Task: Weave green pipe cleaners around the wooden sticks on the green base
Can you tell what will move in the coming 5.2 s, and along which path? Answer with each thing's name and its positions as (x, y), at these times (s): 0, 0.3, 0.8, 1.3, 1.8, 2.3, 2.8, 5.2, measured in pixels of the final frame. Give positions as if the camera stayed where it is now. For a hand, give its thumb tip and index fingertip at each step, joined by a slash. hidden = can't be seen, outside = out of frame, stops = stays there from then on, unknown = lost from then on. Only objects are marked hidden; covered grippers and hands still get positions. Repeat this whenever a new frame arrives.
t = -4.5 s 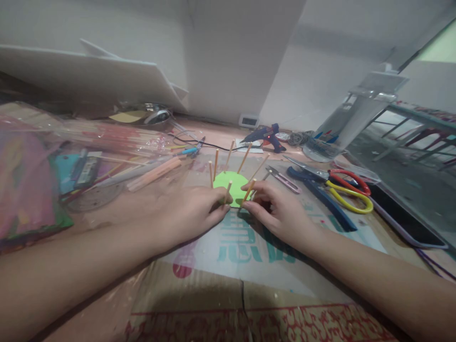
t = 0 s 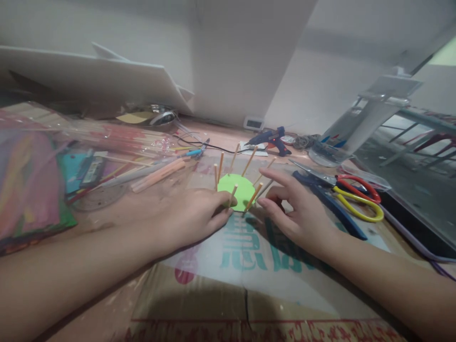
right hand: (263, 200)/(257, 174) (257, 204)/(249, 176) (249, 203)/(245, 203) (251, 204)/(247, 208) (251, 205)/(246, 205) (248, 205)/(244, 203) (250, 204)/(245, 207) unknown

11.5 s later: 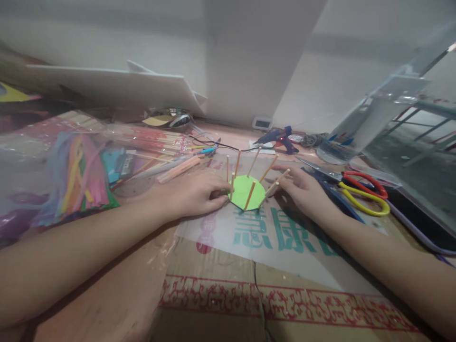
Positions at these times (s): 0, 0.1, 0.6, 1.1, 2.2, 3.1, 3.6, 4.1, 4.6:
left hand: (226, 198)/(232, 198) (229, 198)/(234, 198) (215, 179)/(221, 181) (230, 189)/(229, 188) (229, 191)/(230, 191) (230, 192)/(228, 192) (239, 203)/(239, 195) stops

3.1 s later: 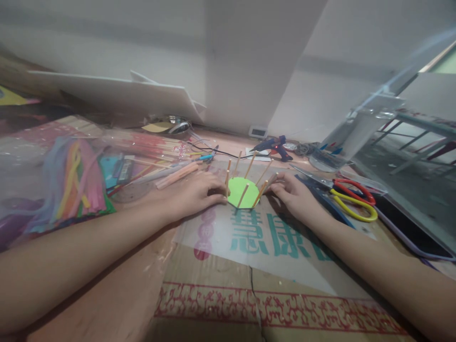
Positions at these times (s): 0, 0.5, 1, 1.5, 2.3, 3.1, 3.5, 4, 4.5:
left hand: (227, 198)/(226, 198) (236, 209)/(236, 201) (236, 206)/(238, 206) (236, 206)/(237, 203) (221, 192)/(209, 206) (227, 198)/(227, 198) (227, 198)/(228, 199) (233, 205)/(233, 206) (234, 210)/(234, 212)
right hand: (269, 184)/(270, 183) (268, 185)/(269, 181) (267, 185)/(268, 180) (267, 186)/(268, 181) (268, 185)/(268, 180) (267, 186)/(268, 181) (273, 181)/(275, 179) (260, 211)/(254, 202) (253, 209)/(248, 203)

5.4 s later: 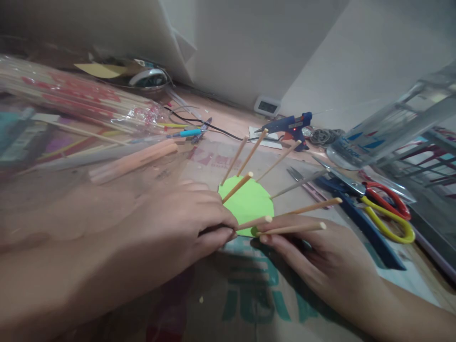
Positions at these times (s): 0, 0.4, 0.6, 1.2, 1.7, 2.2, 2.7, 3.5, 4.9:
green round base with upright wooden sticks: (246, 205) (245, 205) (246, 204) (247, 206) (247, 206) (247, 206) (247, 194) (247, 197) (245, 202)
left hand: (235, 232)/(233, 237) (231, 227)/(234, 236) (230, 227)/(234, 237) (234, 230)/(235, 235) (232, 230)/(235, 236) (232, 230)/(234, 237) (228, 212)/(228, 211) (229, 220)/(230, 219) (232, 231)/(234, 232)
right hand: (264, 233)/(258, 241) (264, 233)/(255, 240) (263, 232)/(256, 239) (271, 239)/(268, 238) (272, 240)/(264, 235) (269, 238)/(259, 233) outside/(286, 302) (315, 293)/(306, 297) (266, 229)/(260, 238)

